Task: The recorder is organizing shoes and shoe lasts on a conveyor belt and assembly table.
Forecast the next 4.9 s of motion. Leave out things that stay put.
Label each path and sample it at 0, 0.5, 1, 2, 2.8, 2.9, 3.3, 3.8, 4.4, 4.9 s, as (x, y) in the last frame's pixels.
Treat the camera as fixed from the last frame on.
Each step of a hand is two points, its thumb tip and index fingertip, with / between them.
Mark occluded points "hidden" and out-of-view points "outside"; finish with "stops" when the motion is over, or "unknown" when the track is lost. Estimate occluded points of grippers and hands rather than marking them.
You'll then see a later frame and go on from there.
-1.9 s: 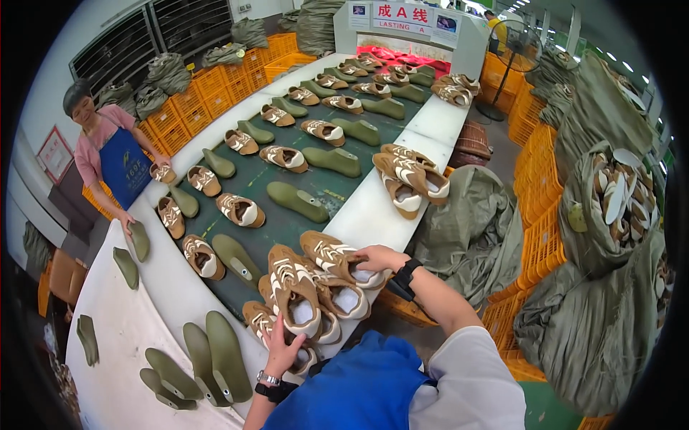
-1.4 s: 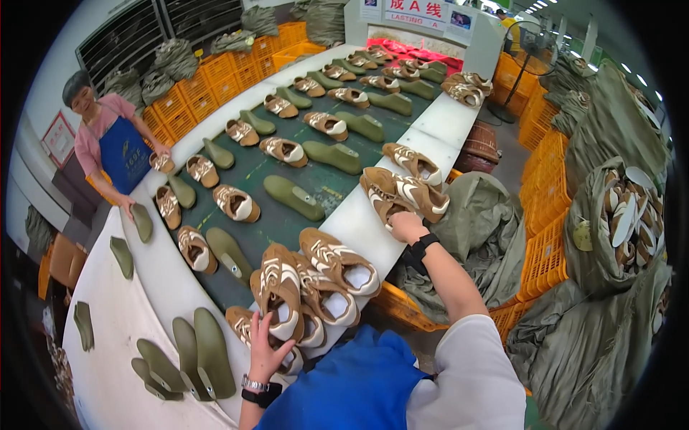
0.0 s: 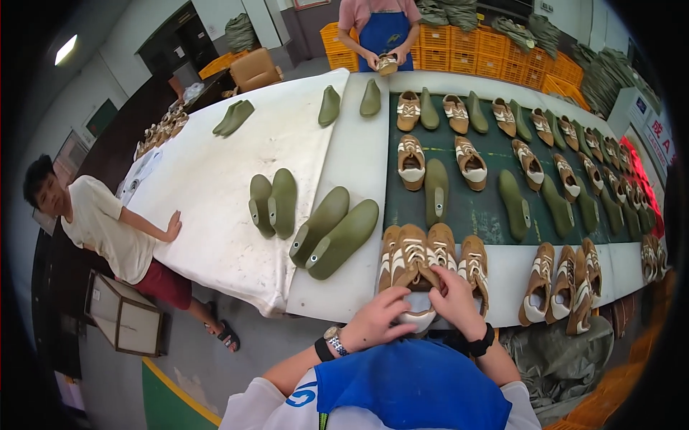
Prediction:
brown sneaker with white stripes: (415, 274) (368, 249) (321, 244) (344, 234) (383, 241) (380, 237) (385, 242) (372, 251) (352, 252) (353, 253)
green shoe last: (344, 239) (344, 239) (344, 239) (344, 239) hidden hidden hidden hidden (355, 232) (387, 198)
left hand: (411, 331)/(410, 310) (349, 280)/(349, 254) (280, 265)/(276, 249) (300, 243)/(299, 226) (334, 238)/(336, 229) (333, 242)/(335, 232) (330, 255)/(329, 244) (326, 251)/(328, 245) (318, 249)/(318, 244) (318, 246)/(317, 244)
right hand: (431, 291)/(434, 263) (384, 283)/(386, 259) (301, 267)/(291, 247) (332, 266)/(344, 245) (341, 263)/(356, 243) (329, 246)/(344, 229) (301, 229)/(313, 217) (354, 257)/(364, 254) (342, 267)/(352, 251) (394, 200)/(408, 191)

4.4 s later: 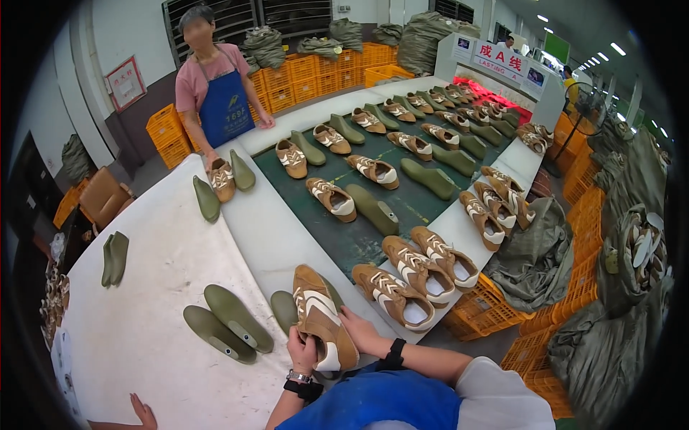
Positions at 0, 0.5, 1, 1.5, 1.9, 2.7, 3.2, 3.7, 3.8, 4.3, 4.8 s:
brown sneaker with white stripes: (321, 317) (315, 316) (312, 315) (320, 329) (331, 311) (338, 308) (352, 302) (318, 280) (297, 294) (307, 308) (317, 315)
green shoe last: (333, 295) (331, 248) (320, 234) (337, 237) stops
green shoe last: (238, 317) (238, 317) (238, 317) (238, 317) (238, 317) (239, 314) (290, 346) stops
green shoe last: (217, 334) (217, 334) (217, 334) (217, 334) (217, 334) (210, 323) (254, 340) (254, 347) (254, 347) (250, 347) (255, 342)
left hand: (311, 334)/(307, 330) (309, 332)/(305, 331) (310, 338)/(306, 336) (306, 334)/(301, 333) (313, 333)/(304, 331) (239, 312)/(223, 324) (283, 362)/(270, 366) (313, 342)/(285, 320) (310, 325)/(287, 305) (307, 351)/(289, 331) (304, 375)/(281, 355)
right hand: (341, 332)/(337, 313) (340, 245)/(341, 231) (339, 245)/(328, 230) (300, 304)/(296, 301) (336, 366)/(339, 354) (357, 349)/(359, 339) (350, 350)/(354, 339) (344, 342)/(352, 330) (340, 355)/(346, 343) (342, 341)/(346, 332) (344, 349)/(350, 342)

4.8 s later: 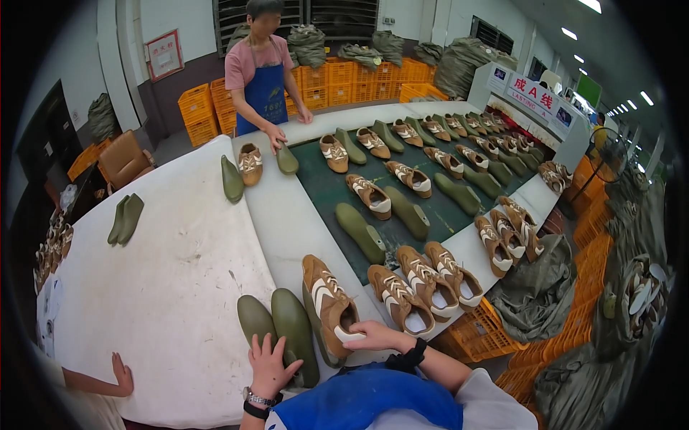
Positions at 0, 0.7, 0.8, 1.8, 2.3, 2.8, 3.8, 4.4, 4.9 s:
brown sneaker with white stripes: (328, 306) (331, 304) (331, 304) (329, 297) (346, 210) (330, 216) (352, 212) stops
brown sneaker with white stripes: (453, 273) (453, 273) (453, 273) (453, 273) (453, 273) (453, 273) (453, 273) (454, 276) (489, 227)
green shoe last: (321, 335) (321, 335) (321, 335) (321, 335) (321, 335) (321, 335) (336, 309) (316, 304) (316, 304)
green shoe last: (257, 325) (258, 328) (258, 329) (257, 327) (257, 327) (254, 326) (256, 326) (277, 331) (277, 331)
right hand: (346, 346)/(352, 340) (353, 343)/(354, 340) (353, 343)/(354, 340) (357, 328)/(361, 319) (352, 222)/(355, 215) (346, 231)/(343, 226) (340, 365)/(325, 351) (467, 278)/(467, 272) (477, 262)/(477, 257)

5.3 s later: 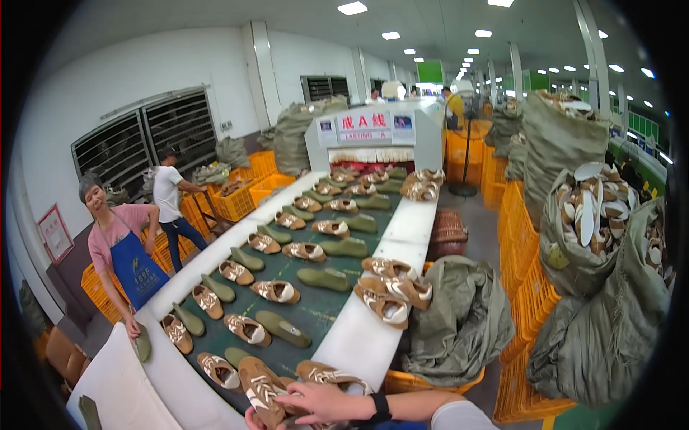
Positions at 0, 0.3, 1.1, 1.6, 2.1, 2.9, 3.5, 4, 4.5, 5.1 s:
brown sneaker with white stripes: (264, 392) (261, 394) (268, 412) (250, 411) (254, 414) outside outside (291, 347) (299, 413) (299, 413)
left hand: (284, 424)/(255, 407) outside/(249, 417) outside/(244, 419) outside/(252, 421) outside/(248, 426) outside outside outside outside outside
right hand: (295, 418)/(285, 409) (275, 423)/(259, 415) outside (273, 423)/(262, 408) (271, 423)/(261, 413) outside outside (318, 386)/(331, 375) (338, 399)/(329, 387) (413, 296)/(416, 286)

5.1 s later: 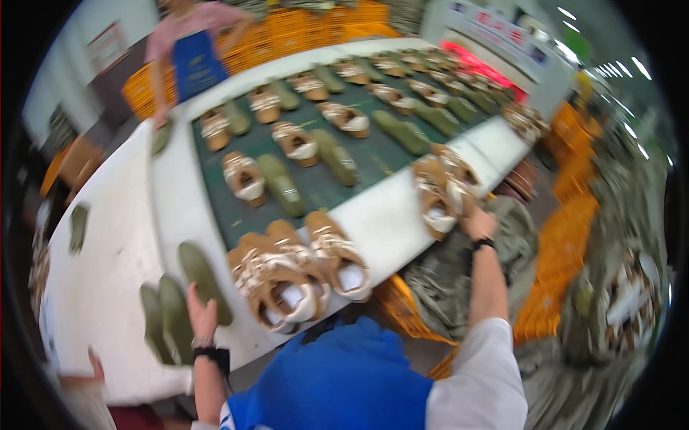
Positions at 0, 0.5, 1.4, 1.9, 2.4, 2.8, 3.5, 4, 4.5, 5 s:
brown sneaker with white stripes: (458, 188) (403, 168) (447, 190) (443, 186) stops
green shoe last: (205, 279) (204, 280) (208, 277) (208, 279) (208, 277) (197, 253) (213, 290) (204, 293) (209, 199) (211, 218)
green shoe last: (155, 322) (155, 322) (155, 322) (155, 322) (155, 322) (155, 322) (155, 322) (151, 310) stops
left hand: (210, 301)/(194, 282) (213, 299)/(196, 281) (209, 300)/(195, 281) (209, 301)/(194, 282) (210, 301)/(194, 283) (214, 301)/(196, 282) (229, 313)/(219, 291) (181, 333)/(169, 317) (187, 338)/(173, 324) (186, 335)/(173, 321)
right hand: (466, 218)/(474, 210) (411, 203)/(421, 196) (455, 217)/(455, 212) (430, 206)/(436, 202) (465, 200)/(467, 198) (428, 191)/(424, 187) (249, 330)/(231, 312) (229, 313)/(220, 289) (226, 205)/(229, 184) (241, 229)/(239, 220)

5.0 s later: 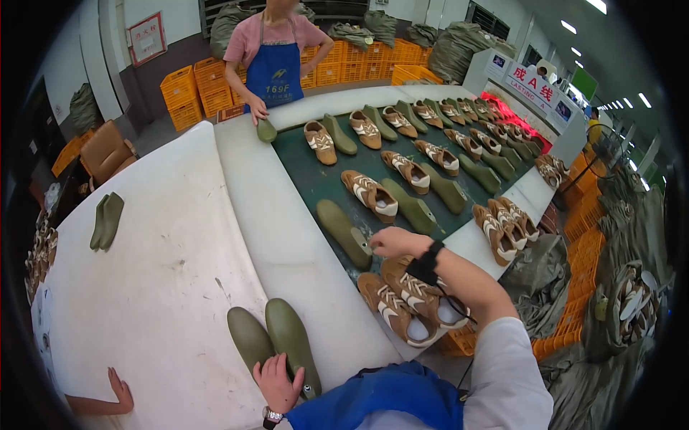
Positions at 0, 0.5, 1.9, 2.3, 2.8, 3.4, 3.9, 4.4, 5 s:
brown sneaker with white stripes: (420, 292) (420, 292) (287, 358) (295, 331) (336, 215) (320, 209) stops
green shoe last: (292, 346) (298, 343) (295, 350) (295, 350) (295, 350) (295, 350) (295, 350) (303, 342) (343, 305)
green shoe last: (251, 342) (258, 344) hidden (264, 353) (259, 349) (260, 351) (257, 353) (264, 345) (313, 320)
left hand: (302, 371)/(283, 357) (312, 358)/(295, 347) (263, 372)/(239, 358) (285, 359)/(254, 339) (287, 382)/(267, 369) (283, 386)/(269, 371) (279, 385)/(254, 369) (284, 363)/(255, 344) (336, 352)/(305, 321)
right hand: (379, 256)/(370, 247) (464, 296)/(460, 278) (317, 354)/(307, 326) (339, 365)/(331, 351) (345, 226)/(352, 213) (333, 226)/(340, 217) (324, 283)/(314, 272) (308, 376)/(293, 342) (341, 333)/(338, 305)

